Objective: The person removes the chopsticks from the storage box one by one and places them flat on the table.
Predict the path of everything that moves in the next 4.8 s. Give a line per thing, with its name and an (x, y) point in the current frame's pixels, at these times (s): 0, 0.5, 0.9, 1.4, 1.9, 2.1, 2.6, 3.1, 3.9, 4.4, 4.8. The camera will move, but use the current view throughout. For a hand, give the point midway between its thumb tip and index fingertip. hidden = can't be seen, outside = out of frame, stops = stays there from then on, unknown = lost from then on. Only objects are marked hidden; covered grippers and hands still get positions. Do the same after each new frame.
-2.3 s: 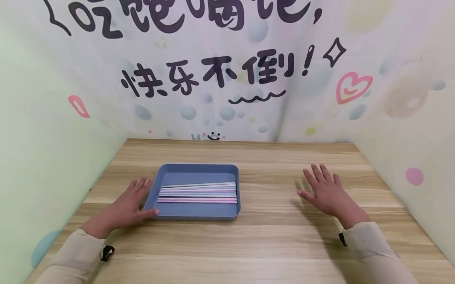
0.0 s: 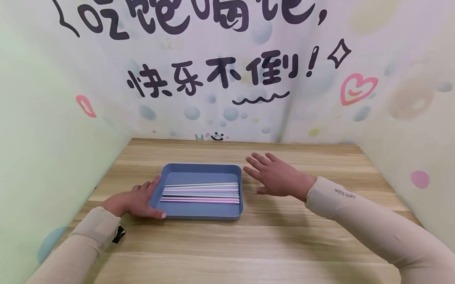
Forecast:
right hand: (249, 180) (231, 182) (223, 179) (209, 178) (208, 173) (206, 174) (203, 181) stops

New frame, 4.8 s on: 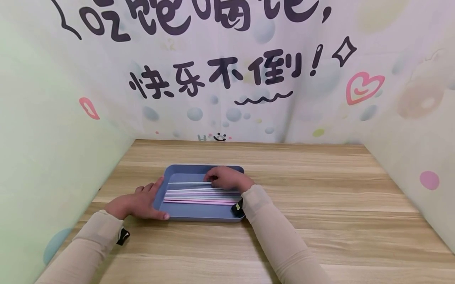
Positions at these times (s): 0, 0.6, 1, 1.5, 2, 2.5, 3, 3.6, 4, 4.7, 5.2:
pale green chopstick: (205, 183) (204, 181) (205, 177) (228, 178) (248, 181) (265, 187) (280, 196) (289, 207) (291, 216) (290, 220) (290, 221)
right hand: (208, 183) (206, 179) (209, 175) (232, 177) (252, 181) (269, 187) (282, 195) (292, 206) (294, 214) (293, 220) (291, 217)

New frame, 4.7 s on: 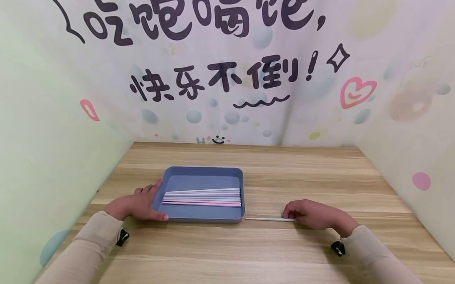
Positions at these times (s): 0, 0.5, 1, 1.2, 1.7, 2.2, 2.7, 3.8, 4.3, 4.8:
right hand: (290, 219) (289, 217) (257, 195) (248, 189) (223, 183) (207, 179) (201, 186) (204, 189) stops

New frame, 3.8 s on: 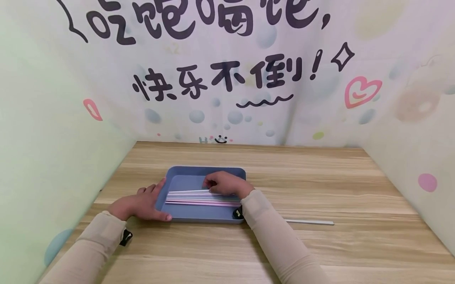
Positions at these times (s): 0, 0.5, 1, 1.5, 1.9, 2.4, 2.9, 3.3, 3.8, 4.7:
pale pink chopstick: (205, 191) (206, 189) (206, 190) (206, 189) (207, 188) (206, 185) (206, 181) (210, 178) (230, 179) (268, 187)
right hand: (207, 189) (208, 188) (207, 189) (207, 188) (207, 187) (207, 184) (209, 180) (214, 177) (232, 177) (268, 186)

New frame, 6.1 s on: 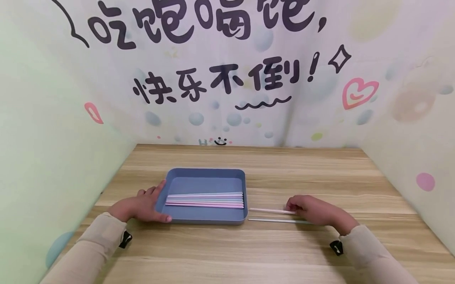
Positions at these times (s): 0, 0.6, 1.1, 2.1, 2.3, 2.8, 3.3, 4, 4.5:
right hand: (290, 211) (291, 214) (291, 215) (249, 192) (238, 192) (216, 190) (200, 184) (196, 189) (197, 194)

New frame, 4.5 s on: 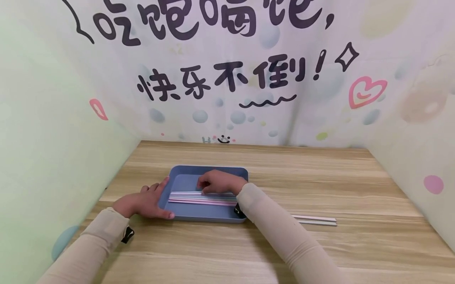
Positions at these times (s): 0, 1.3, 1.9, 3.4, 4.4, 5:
light blue chopstick: (208, 192) (207, 189) (205, 185) (259, 180) (296, 201) (297, 209)
right hand: (200, 192) (202, 189) (199, 184) (253, 180) (290, 200) (288, 210)

